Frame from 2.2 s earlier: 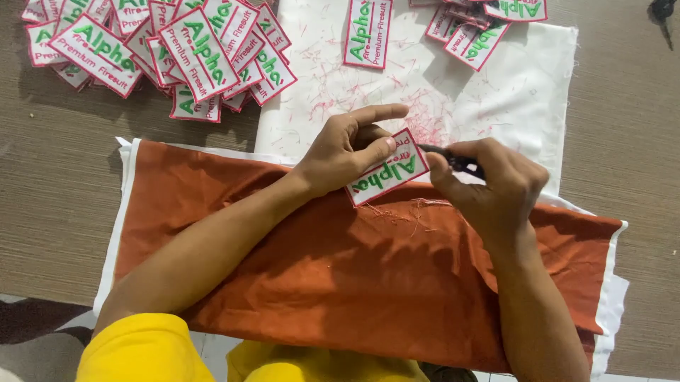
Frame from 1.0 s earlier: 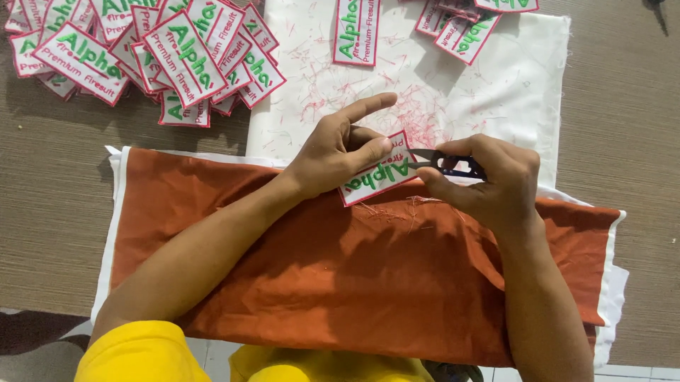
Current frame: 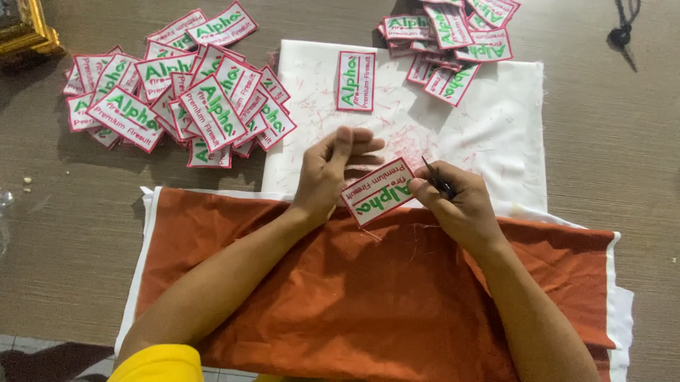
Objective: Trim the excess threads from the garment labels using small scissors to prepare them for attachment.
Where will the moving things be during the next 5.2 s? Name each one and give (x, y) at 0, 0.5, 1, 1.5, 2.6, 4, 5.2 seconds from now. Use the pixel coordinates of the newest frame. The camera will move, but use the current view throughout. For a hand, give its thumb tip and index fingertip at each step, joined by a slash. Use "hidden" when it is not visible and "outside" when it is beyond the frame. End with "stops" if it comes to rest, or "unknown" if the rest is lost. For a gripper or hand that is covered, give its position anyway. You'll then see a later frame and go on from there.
embroidered Alpha label with red border: (380, 192) (390, 179) (381, 173) (381, 173) (380, 166) (387, 165) (398, 186)
black thread snips: (439, 181) (445, 168) (430, 176) (444, 186) (428, 186) (444, 215) (445, 182)
left hand: (346, 127)/(375, 137) (388, 179)/(398, 165) (382, 170)/(387, 147) (379, 168)/(386, 144) (381, 164)/(381, 131) (386, 165)/(391, 153) (399, 190)/(406, 173)
right hand: (414, 182)/(411, 184) (424, 163)/(419, 168) (416, 177)/(436, 167) (422, 192)/(440, 175) (407, 184)/(428, 173) (437, 224)/(414, 210) (389, 186)/(431, 159)

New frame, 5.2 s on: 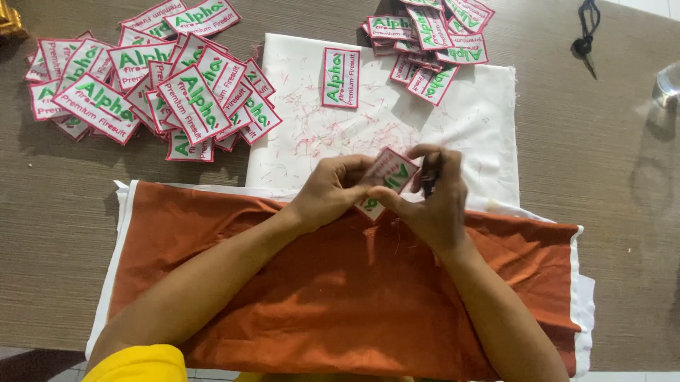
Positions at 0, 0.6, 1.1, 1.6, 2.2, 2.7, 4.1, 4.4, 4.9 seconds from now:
embroidered Alpha label with red border: (384, 183) (374, 163) (419, 139) (413, 139) (402, 140) (394, 159) (378, 182) (377, 182) (381, 187)
black thread snips: (429, 178) (424, 169) (461, 160) (456, 160) (446, 163) (439, 158) (403, 173) (405, 173) (416, 170)
left hand: (385, 186)/(391, 170) (364, 148)/(375, 159) (377, 170)/(380, 175) (368, 146)/(379, 138) (382, 164)/(383, 149) (373, 155)/(376, 146) (369, 159)/(374, 153) stops
right hand: (376, 182)/(416, 156) (381, 171)/(392, 164) (439, 146)/(434, 146) (426, 150)/(422, 148) (402, 154)/(413, 146) (406, 155)/(406, 152) (390, 170)/(405, 166) (391, 169)/(409, 165) (393, 170)/(403, 167)

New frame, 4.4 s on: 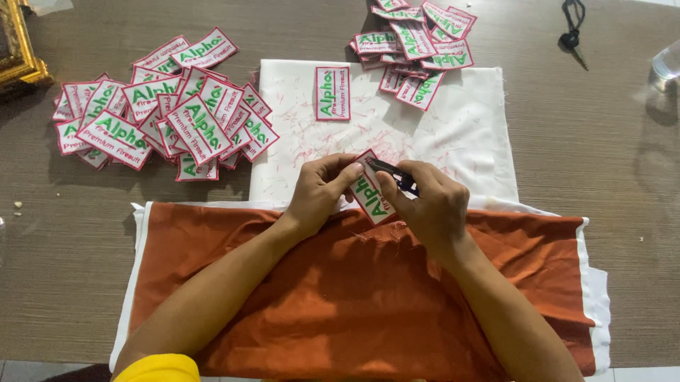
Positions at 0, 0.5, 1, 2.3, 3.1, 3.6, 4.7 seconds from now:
black thread snips: (395, 175) (406, 172) (411, 174) (417, 162) (391, 172) (388, 175) (412, 174)
left hand: (360, 166)/(365, 159) (362, 167)/(367, 162) (365, 163)/(367, 153) (367, 174)/(368, 155) (360, 166)/(363, 154) (360, 167)/(364, 157) (351, 153)/(359, 148)
right hand: (382, 173)/(399, 167) (382, 173)/(394, 171) (391, 170)/(407, 166) (386, 161)/(394, 153) (374, 171)/(390, 167) (371, 174)/(386, 177) (384, 165)/(387, 178)

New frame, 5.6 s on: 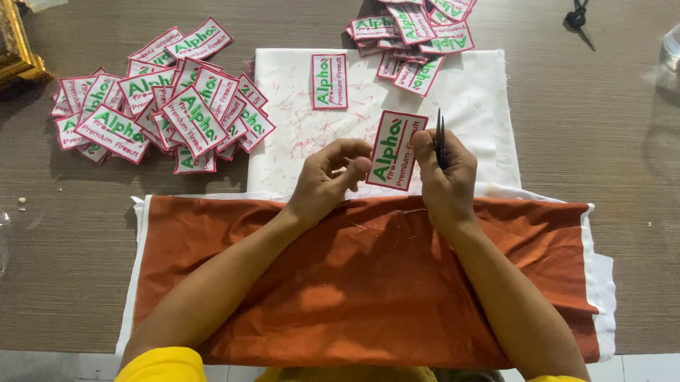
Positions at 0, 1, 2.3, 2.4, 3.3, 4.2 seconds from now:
embroidered Alpha label with red border: (396, 151) (367, 142) (368, 147) (370, 146) (376, 151) (379, 182)
black thread snips: (441, 143) (405, 162) (400, 174) (404, 175) (421, 161) (423, 154)
left hand: (369, 161)/(371, 147) (358, 159)/(360, 144) (364, 168)/(358, 137) (365, 168)/(359, 138) (371, 174)/(363, 130) (383, 190)/(387, 174)
right hand: (426, 134)/(413, 147) (386, 162)/(412, 154) (379, 170)/(403, 167) (383, 170)/(406, 167) (402, 159)/(417, 154) (390, 154)/(397, 155)

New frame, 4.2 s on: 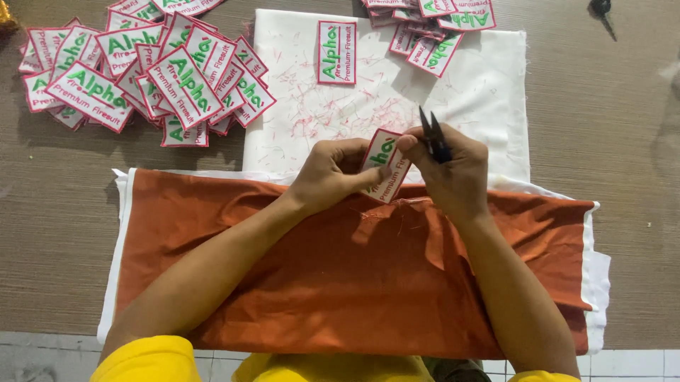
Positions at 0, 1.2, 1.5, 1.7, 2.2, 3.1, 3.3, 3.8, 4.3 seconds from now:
embroidered Alpha label with red border: (386, 166) (367, 148) (368, 153) (368, 149) (371, 149) (359, 139) (356, 135) (374, 128) (367, 112)
black thread snips: (435, 138) (408, 151) (420, 152) (413, 157) (442, 140) (417, 146) (450, 121) (437, 130) (422, 138)
left hand: (390, 175)/(395, 158) (374, 147)/(377, 136) (378, 161)/(378, 137) (378, 159)/(376, 121) (376, 160)/(375, 122) (369, 144)/(361, 128) (364, 140)/(355, 123) (387, 174)/(382, 163) (363, 138)/(366, 130)
right hand: (399, 136)/(406, 137) (387, 149)/(407, 142) (395, 145)/(408, 143) (393, 158)/(409, 146) (425, 134)/(429, 132) (392, 144)/(389, 156) (432, 118)/(419, 158) (421, 121)/(413, 148) (409, 133)/(427, 107)

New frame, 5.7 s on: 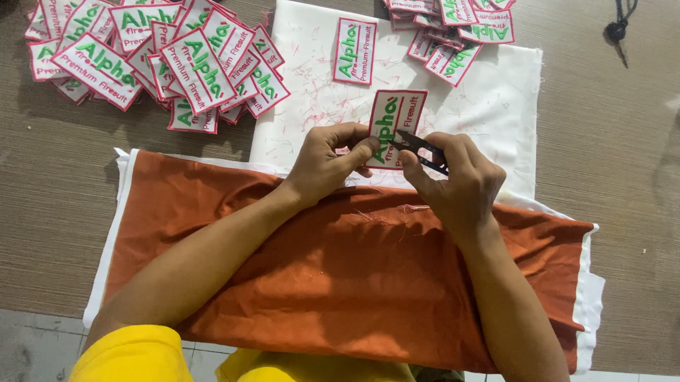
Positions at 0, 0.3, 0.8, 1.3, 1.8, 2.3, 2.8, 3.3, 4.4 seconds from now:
embroidered Alpha label with red border: (394, 129) (393, 130) (391, 130) (395, 133) (394, 127) (391, 129) (393, 131) (394, 135) (373, 134)
black thread snips: (423, 152) (420, 152) (424, 155) (420, 157) (430, 152) (419, 149) (416, 151) (423, 153) (407, 164)
left hand: (380, 143)/(385, 138) (378, 144)/(384, 138) (378, 143)/(385, 140) (380, 145)/(386, 142) (380, 141)/(385, 137) (379, 141)/(388, 139) (380, 144)/(387, 142) (382, 144)/(387, 144) (359, 74)/(370, 76)
right hand: (403, 148)/(426, 140) (401, 149)/(423, 142) (406, 150)/(423, 150) (402, 151)/(417, 153) (409, 151)/(423, 144) (404, 149)/(423, 142) (402, 151)/(423, 145) (404, 151)/(421, 145) (379, 158)/(386, 174)

